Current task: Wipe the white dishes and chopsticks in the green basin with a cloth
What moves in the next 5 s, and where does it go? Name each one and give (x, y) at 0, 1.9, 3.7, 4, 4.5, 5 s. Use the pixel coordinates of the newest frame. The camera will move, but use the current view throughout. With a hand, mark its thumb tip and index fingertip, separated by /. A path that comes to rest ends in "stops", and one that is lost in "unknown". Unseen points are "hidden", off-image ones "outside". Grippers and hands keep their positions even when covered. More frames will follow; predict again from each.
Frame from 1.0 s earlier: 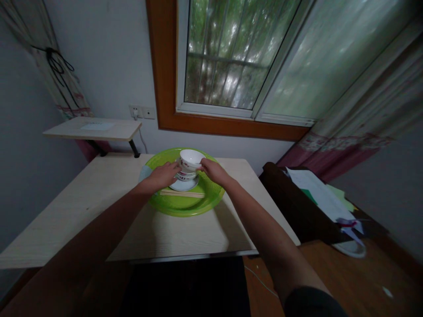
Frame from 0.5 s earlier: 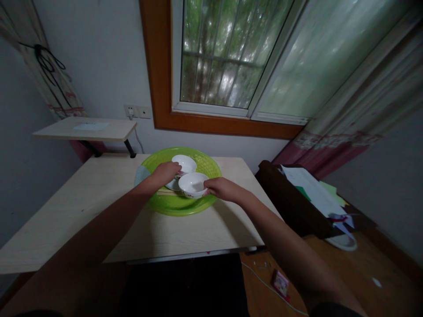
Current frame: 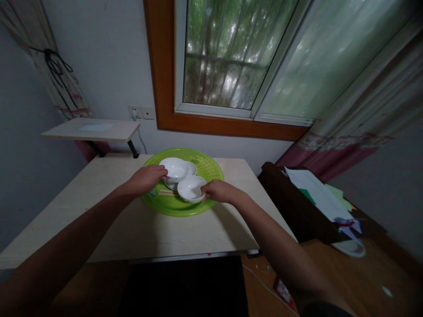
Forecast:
white bowl with red flower print: (173, 171) (158, 192) stops
left hand: (165, 177)/(163, 180) (148, 183)/(151, 185) unknown

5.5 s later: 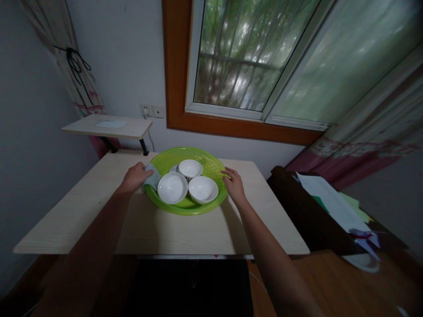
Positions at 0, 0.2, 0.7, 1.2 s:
left hand: (152, 172)/(147, 171) (153, 172)/(145, 171) (152, 168)/(151, 160) (171, 176)/(170, 177)
right hand: (224, 177)/(220, 173) (224, 177)/(220, 172) (228, 179)/(226, 175) (208, 184)/(207, 183)

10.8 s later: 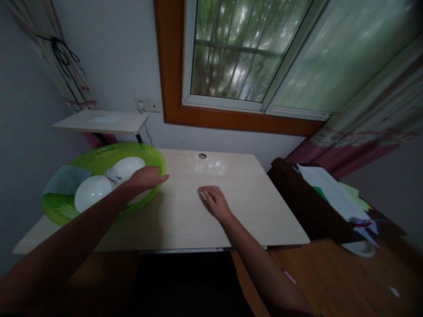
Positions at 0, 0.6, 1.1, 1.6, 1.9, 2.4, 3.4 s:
green plastic basin: (104, 183) (141, 180) (162, 180) (162, 180) (173, 181) (185, 182) (184, 183)
white ceramic bowl: (133, 193) (133, 193) (133, 193) (133, 193) (133, 193) (133, 193) (205, 187)
gray-blue cleaning cloth: (66, 180) (66, 180) (66, 180) (138, 159) (143, 163) (151, 169) (151, 172)
left hand: (168, 176)/(158, 176) (192, 185)/(185, 183) (180, 166)/(178, 163) (132, 159)/(133, 158) (137, 163)/(138, 161) (148, 167)/(137, 158) (153, 158)/(149, 150)
right hand: (204, 192)/(199, 191) (215, 185)/(208, 186) (220, 184)/(215, 183) (219, 183)/(214, 182) (229, 179)/(225, 177) (199, 173)/(201, 173) (199, 179)/(196, 175)

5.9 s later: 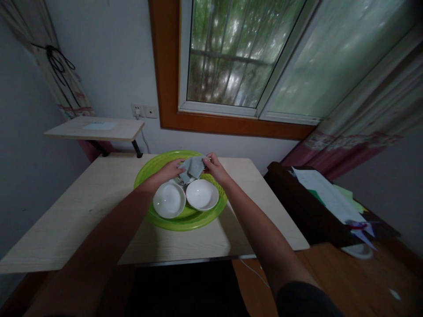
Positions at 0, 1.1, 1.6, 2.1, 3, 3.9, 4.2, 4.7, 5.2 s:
gray-blue cleaning cloth: (193, 167) (187, 169) (189, 169) (190, 169) (207, 160) (211, 158) (223, 151) (216, 175) (207, 163)
right hand: (203, 159)/(207, 160) (193, 168)/(195, 160) (196, 167)/(199, 167) (196, 165)/(201, 165) (210, 155)/(214, 157) (217, 152)/(221, 154) (224, 158)/(224, 155) (218, 192)/(216, 194) (208, 175)/(210, 178)

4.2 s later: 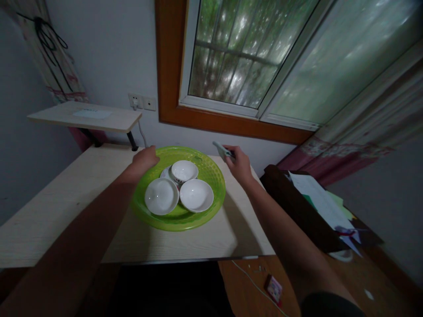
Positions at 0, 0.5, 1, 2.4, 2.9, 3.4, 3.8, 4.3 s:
gray-blue cleaning cloth: (223, 150) (214, 175) (205, 162) (204, 159) (215, 172) (204, 157) (215, 169) (208, 160)
right hand: (224, 158)/(224, 154) (215, 192)/(213, 195) (206, 174)/(206, 177) (206, 174)/(205, 175) (214, 183)/(214, 188) (204, 171)/(201, 170) (213, 182)/(212, 184) (208, 171)/(205, 172)

